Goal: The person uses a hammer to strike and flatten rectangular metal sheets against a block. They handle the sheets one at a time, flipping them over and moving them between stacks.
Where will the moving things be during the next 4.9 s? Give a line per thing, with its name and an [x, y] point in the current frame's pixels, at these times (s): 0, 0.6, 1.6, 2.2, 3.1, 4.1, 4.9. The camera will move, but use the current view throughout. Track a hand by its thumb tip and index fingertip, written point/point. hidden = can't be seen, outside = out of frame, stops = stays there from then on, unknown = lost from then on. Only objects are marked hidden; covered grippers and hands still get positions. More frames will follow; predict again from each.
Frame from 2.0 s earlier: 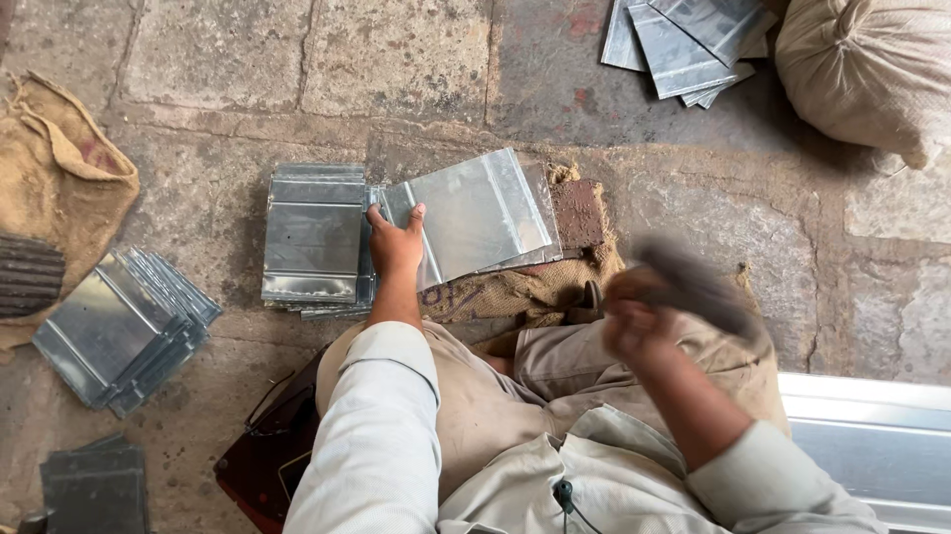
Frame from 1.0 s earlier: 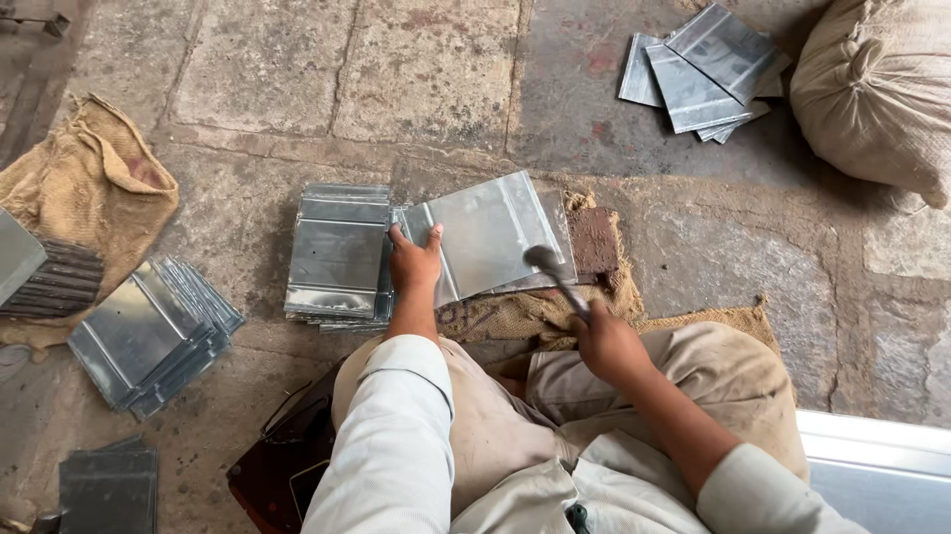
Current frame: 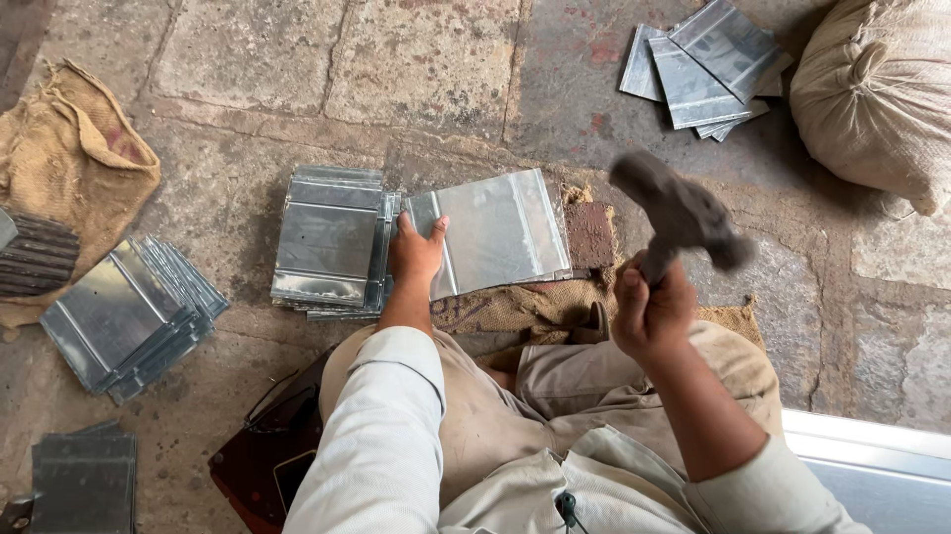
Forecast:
hammer: [666, 237] [611, 270] [593, 228] [585, 265] [583, 266] [596, 264] [911, 237]
rectangular ridged metal sheet: [486, 233] [484, 229] [487, 246] [445, 232] [486, 226] stops
left hand: [447, 219]/[404, 213] [439, 215]/[403, 208] [451, 233]/[400, 210] [408, 193]/[406, 199] [538, 200]/[517, 181] [432, 227]/[423, 240] [460, 242]/[414, 194]
right hand: [633, 276]/[633, 281] [602, 293]/[606, 311] [593, 270]/[601, 269] [577, 295]/[583, 300] [575, 297]/[576, 295] [588, 287]/[585, 292] [775, 205]/[777, 196]

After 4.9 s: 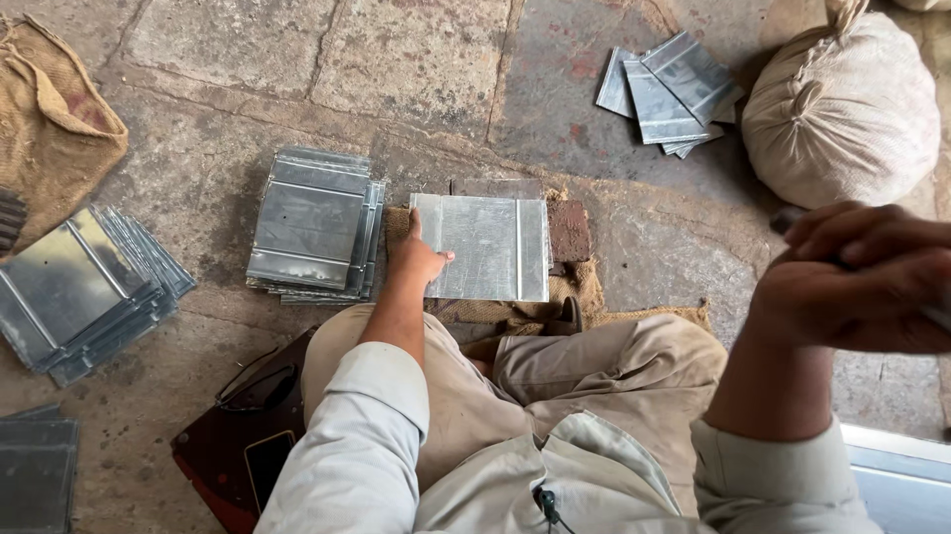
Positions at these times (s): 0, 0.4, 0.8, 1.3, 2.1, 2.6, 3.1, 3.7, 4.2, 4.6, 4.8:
hammer: [877, 267] [553, 202] [789, 239] [626, 129] [755, 170] [562, 190] [568, 233] [778, 261] [741, 186] [546, 244] [645, 169]
left hand: [451, 257]/[407, 208] [452, 259]/[405, 208] [452, 258]/[406, 209] [449, 263]/[403, 212] [449, 259]/[403, 207] [446, 258]/[400, 207] [444, 261]/[401, 207] [437, 240]/[403, 218] [434, 238]/[401, 215] stops
right hand: [765, 235]/[766, 228] [563, 255]/[567, 260] [664, 222]/[667, 220] [641, 212]/[613, 229] [740, 208]/[694, 206] [584, 237]/[576, 259] [579, 260]/[576, 275] [690, 266]/[666, 257] [703, 215]/[679, 233] [553, 280]/[563, 287] [642, 228]/[629, 253]

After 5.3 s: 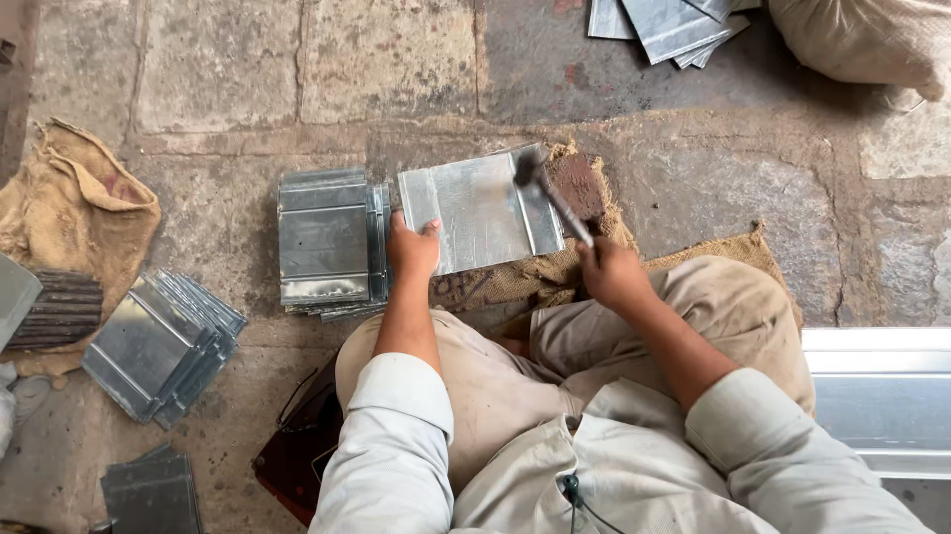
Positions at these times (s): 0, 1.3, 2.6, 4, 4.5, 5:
hammer: [556, 200] [647, 194] [871, 215] [884, 208] [591, 164] [563, 243]
left hand: [437, 221]/[403, 209] [430, 218]/[406, 213] [421, 215]/[406, 213] [411, 213]/[397, 213] stops
right hand: [579, 236]/[591, 246] [631, 240]/[619, 240] [765, 237]/[732, 211] [747, 240]/[725, 216] [617, 236]/[620, 243] [582, 264]/[596, 267]

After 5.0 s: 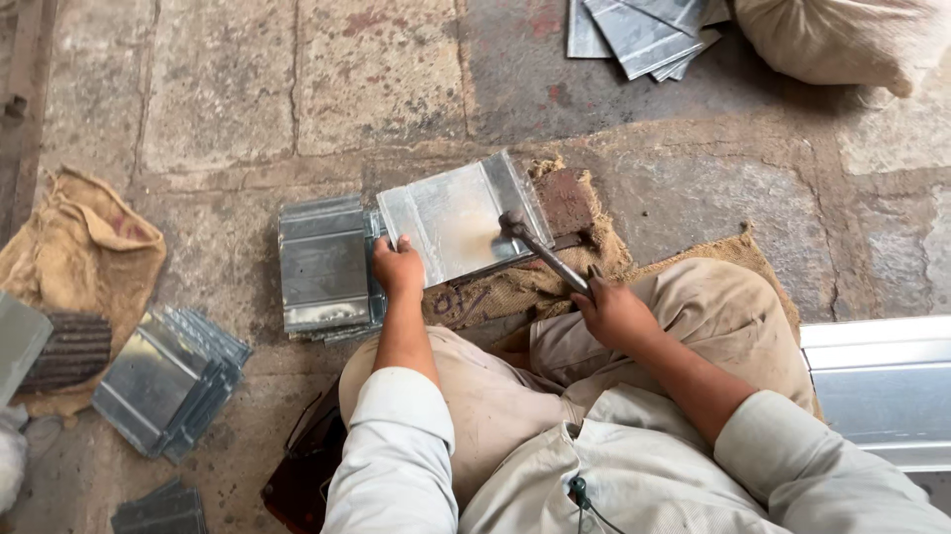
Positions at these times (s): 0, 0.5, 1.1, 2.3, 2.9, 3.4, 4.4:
hammer: [547, 257] [806, 218] [797, 118] [537, 212] [538, 255] [542, 260] [557, 174]
right hand: [567, 276]/[581, 278] [642, 258]/[638, 259] [705, 227]/[676, 191] [558, 248]/[564, 267] [548, 268]/[560, 289] [558, 282]/[563, 294] [566, 221]/[565, 239]

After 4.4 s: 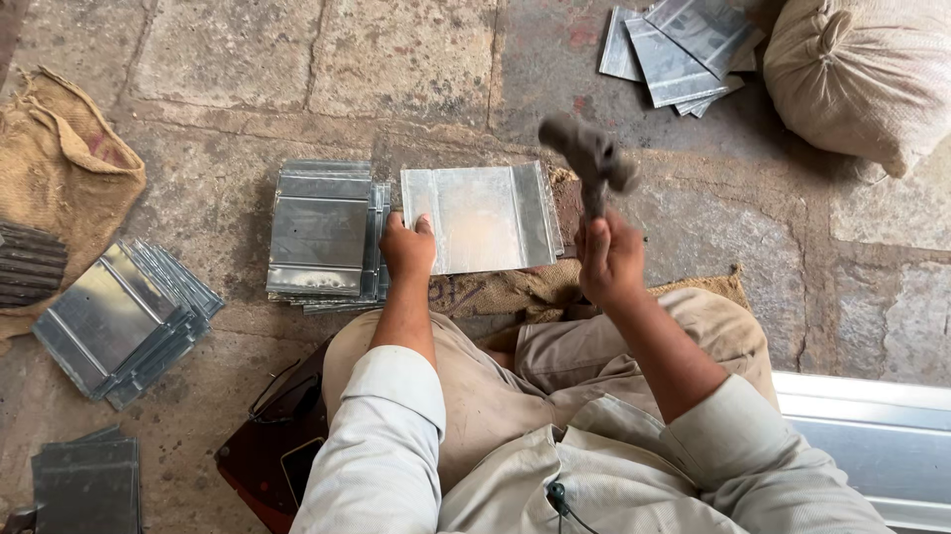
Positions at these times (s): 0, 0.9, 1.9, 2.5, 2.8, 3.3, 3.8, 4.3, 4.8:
hammer: [591, 181] [558, 164] [644, 95] [582, 155] [561, 194] [560, 198] [563, 193] [575, 177] [586, 174]
right hand: [593, 228]/[582, 246] [568, 194]/[568, 220] [654, 138]/[630, 175] [594, 192]/[590, 221] [576, 209]/[579, 226] [571, 219]/[577, 245] [578, 215]/[586, 238] [588, 216]/[585, 238] [590, 217]/[591, 234]

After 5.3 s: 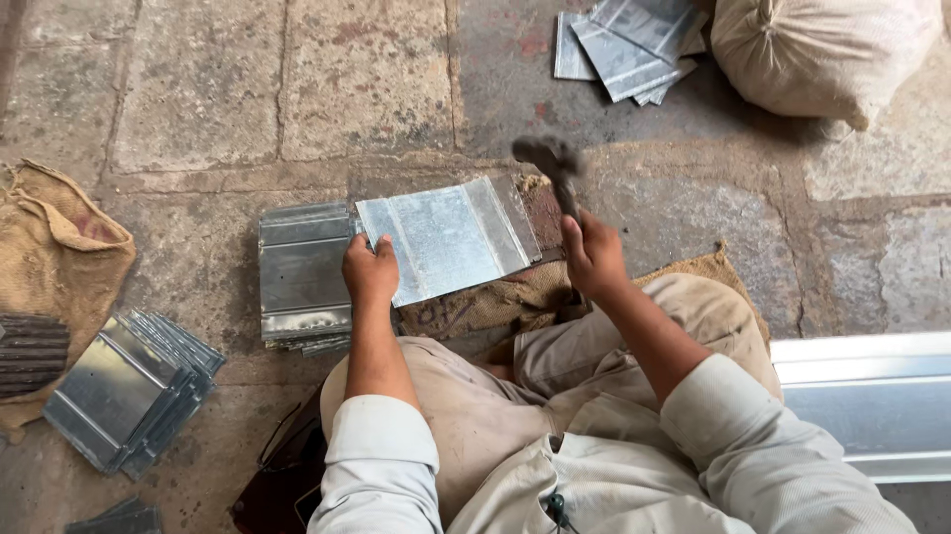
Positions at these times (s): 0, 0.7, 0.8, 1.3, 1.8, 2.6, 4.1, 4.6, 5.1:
hammer: [562, 187] [539, 237] [539, 219] [543, 220] [544, 205] [544, 246] [526, 223] [583, 232] [580, 237]
rectangular ridged metal sheet: [443, 240] [446, 239] [442, 241] [441, 241] [437, 232] [440, 236] [440, 255] [449, 208] [470, 237]
left hand: [385, 237]/[369, 238] [385, 234]/[373, 235] [383, 237]/[376, 238] [380, 240]/[372, 242] [377, 234]/[369, 237] [380, 233]/[372, 238] [387, 250]/[369, 243] [391, 247]/[386, 240] [431, 259]/[386, 243]
right hand: [565, 225]/[569, 244] [547, 244]/[564, 268] [555, 236]/[566, 258] [560, 249]/[566, 264] [563, 241]/[567, 259] [557, 264]/[570, 282] [541, 240]/[553, 251] [586, 244]/[587, 268] [582, 246]/[582, 270]

